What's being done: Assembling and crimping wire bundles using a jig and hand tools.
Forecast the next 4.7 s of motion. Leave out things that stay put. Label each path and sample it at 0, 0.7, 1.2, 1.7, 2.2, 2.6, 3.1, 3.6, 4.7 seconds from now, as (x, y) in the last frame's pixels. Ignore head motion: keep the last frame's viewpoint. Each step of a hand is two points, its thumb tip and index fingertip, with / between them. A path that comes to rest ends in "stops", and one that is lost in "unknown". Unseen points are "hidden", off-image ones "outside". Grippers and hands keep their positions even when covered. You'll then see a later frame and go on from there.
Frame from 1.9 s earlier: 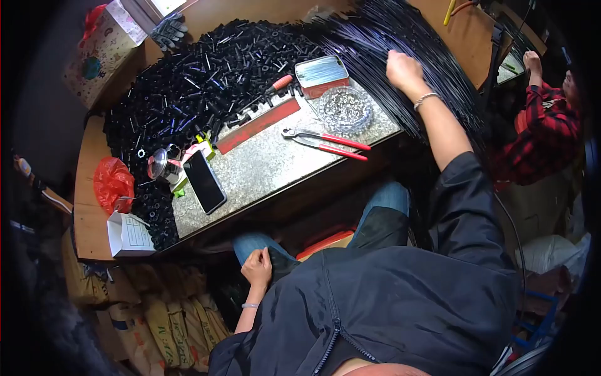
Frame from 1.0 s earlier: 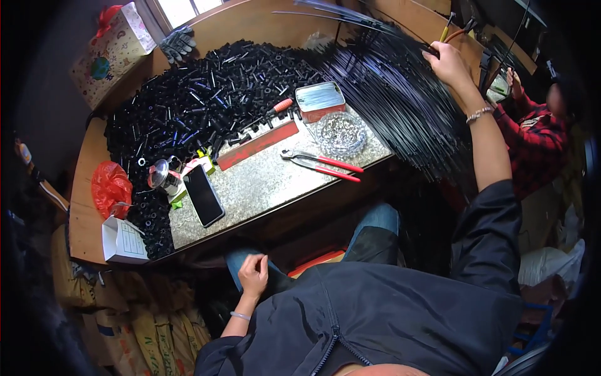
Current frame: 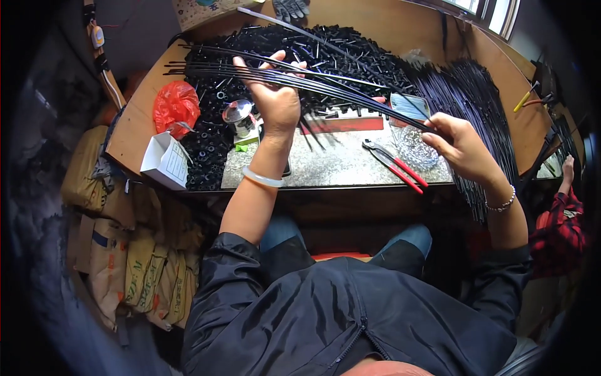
bundle of black umbrella ribs: (315, 85) (283, 91) (335, 122) (345, 125) (342, 137) (343, 162) (347, 181) stops
left hand: (296, 70)/(241, 57) (285, 72)/(283, 55) (343, 95)/(347, 86) (355, 111)/(359, 99) (339, 110)/(350, 97) (358, 186)/(373, 161) (350, 195)/(375, 187) stops
right hand: (426, 137)/(429, 135) (488, 102)/(476, 97) (400, 199)/(381, 153) (398, 182)/(374, 189) (389, 211)/(382, 215) (362, 206)/(361, 204) (380, 171)/(380, 165) (340, 131)/(351, 140) (328, 142)/(340, 135)

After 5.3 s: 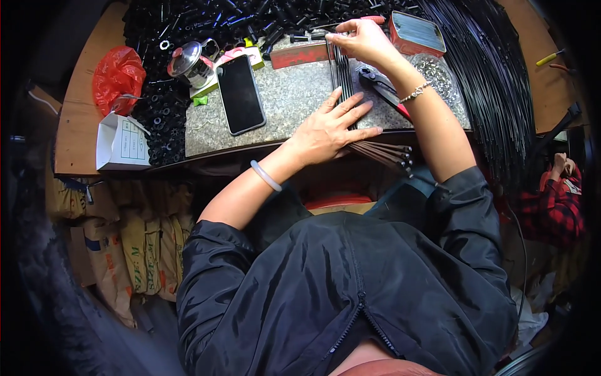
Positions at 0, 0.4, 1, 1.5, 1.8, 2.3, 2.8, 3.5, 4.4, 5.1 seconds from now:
bundle of black umbrella ribs: (349, 122) (348, 121) (345, 116) (344, 117) (348, 115) (345, 116) (341, 108) (339, 121) stops
right hand: (325, 36)/(335, 34) (331, 60)/(347, 57) (330, 52)/(343, 50) (331, 54)/(342, 50) (326, 48)/(333, 51) (357, 35)/(364, 32) (410, 32)/(413, 29) (411, 22)/(412, 21) stops

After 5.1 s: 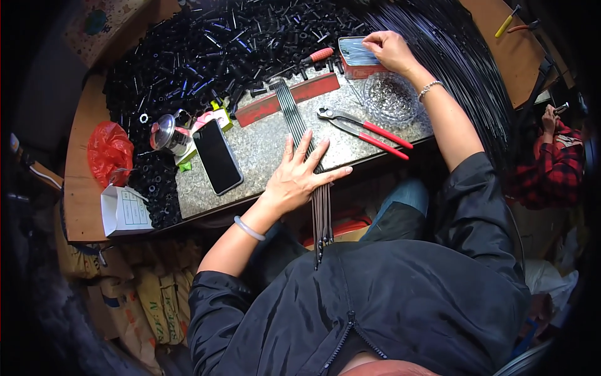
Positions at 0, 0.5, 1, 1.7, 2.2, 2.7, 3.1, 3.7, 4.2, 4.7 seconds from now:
bundle of black umbrella ribs: (312, 162) (315, 166) (318, 170) (319, 168) (317, 167) (317, 167) (317, 167) stops
thin silver wire pin: (360, 43) (294, 81) (293, 82) (289, 83) (285, 85) (284, 84) (318, 39) (302, 61) (291, 79) (289, 80)
right hand: (361, 45)/(361, 42) (300, 79)/(301, 76) (299, 78)/(300, 76) (296, 81)/(296, 79) (295, 80)/(289, 78) (293, 79)/(285, 78) (323, 43)/(325, 37) (355, 35)/(358, 34) (295, 75)/(298, 74) unknown

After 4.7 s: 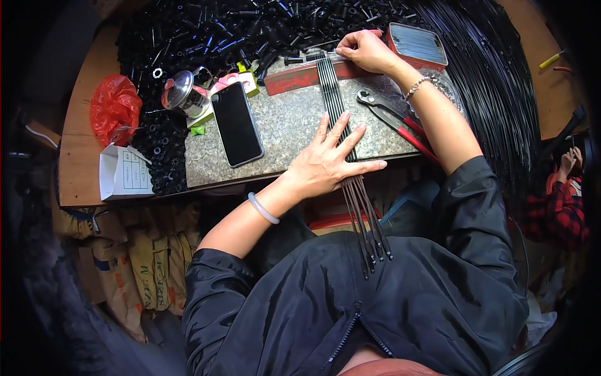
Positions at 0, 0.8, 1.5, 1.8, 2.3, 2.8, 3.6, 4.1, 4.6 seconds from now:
bundle of black umbrella ribs: (348, 158) (348, 159) (349, 158) (349, 158) (341, 143) (338, 128) (361, 183) (364, 180) (366, 177)
thin silver wire pin: (327, 54) (323, 55) (321, 57) (319, 59) (320, 60) (328, 57) (350, 98) (354, 94) (354, 91)
thin silver wire pin: hidden hidden hidden hidden hidden (414, 30) (399, 199) (413, 193) (417, 193)

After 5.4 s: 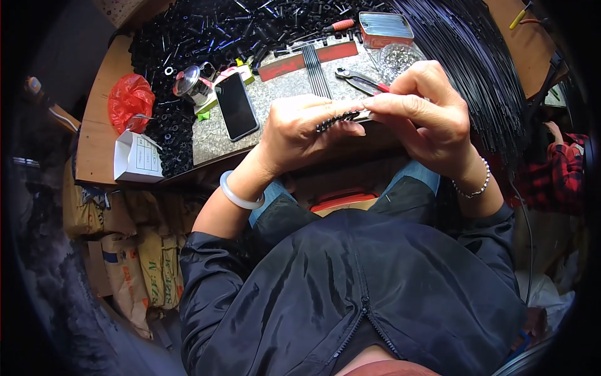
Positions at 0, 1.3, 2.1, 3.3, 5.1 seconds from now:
bundle of black umbrella ribs: (329, 111) (327, 103) (314, 108) (325, 112) (346, 148)
thin silver wire pin: (359, 112) (317, 122) hidden hidden hidden
left hand: (355, 130)/(353, 110) (362, 128)/(360, 111) (322, 143)/(326, 93) (317, 109)/(323, 76) (280, 152)/(253, 106)
right hand: (381, 114)/(373, 102) (354, 132)/(335, 105) (354, 193)/(356, 188) (312, 127)/(328, 113) (328, 170)/(321, 171)

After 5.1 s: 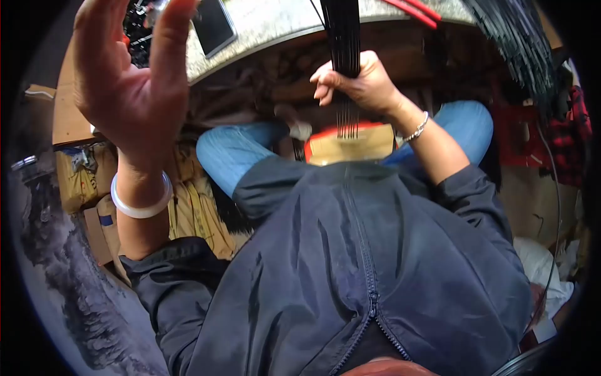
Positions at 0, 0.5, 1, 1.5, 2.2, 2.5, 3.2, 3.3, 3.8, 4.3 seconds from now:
bundle of black umbrella ribs: (346, 47) (348, 57) (365, 31) (344, 123) (359, 155) (367, 156) (368, 157) (364, 151) (371, 142) (372, 143)
thin silver wire pin: hidden (320, 39) (325, 40) (331, 41) (366, 50) (353, 52) (357, 50) (355, 41) stops
thin silver wire pin: hidden (318, 32) (313, 36) (307, 41) (359, 42) (350, 46) (355, 41) (353, 33) (360, 34) (358, 35)
left hand: outside outside (389, 4)/outside (448, 200)/(491, 174) (344, 23)/(349, 22) (284, 9)/(305, 1) (271, 4)/outside outside outside outside
right hand: (323, 73)/(316, 77) (335, 104)/(320, 96) (344, 47)/(319, 44) (323, 64)/(314, 81) (338, 73)/(324, 92) (345, 69)/(329, 90) (353, 66)/(337, 85) (349, 61)/(334, 81) (355, 60)/(349, 63) (353, 60)/(350, 69)

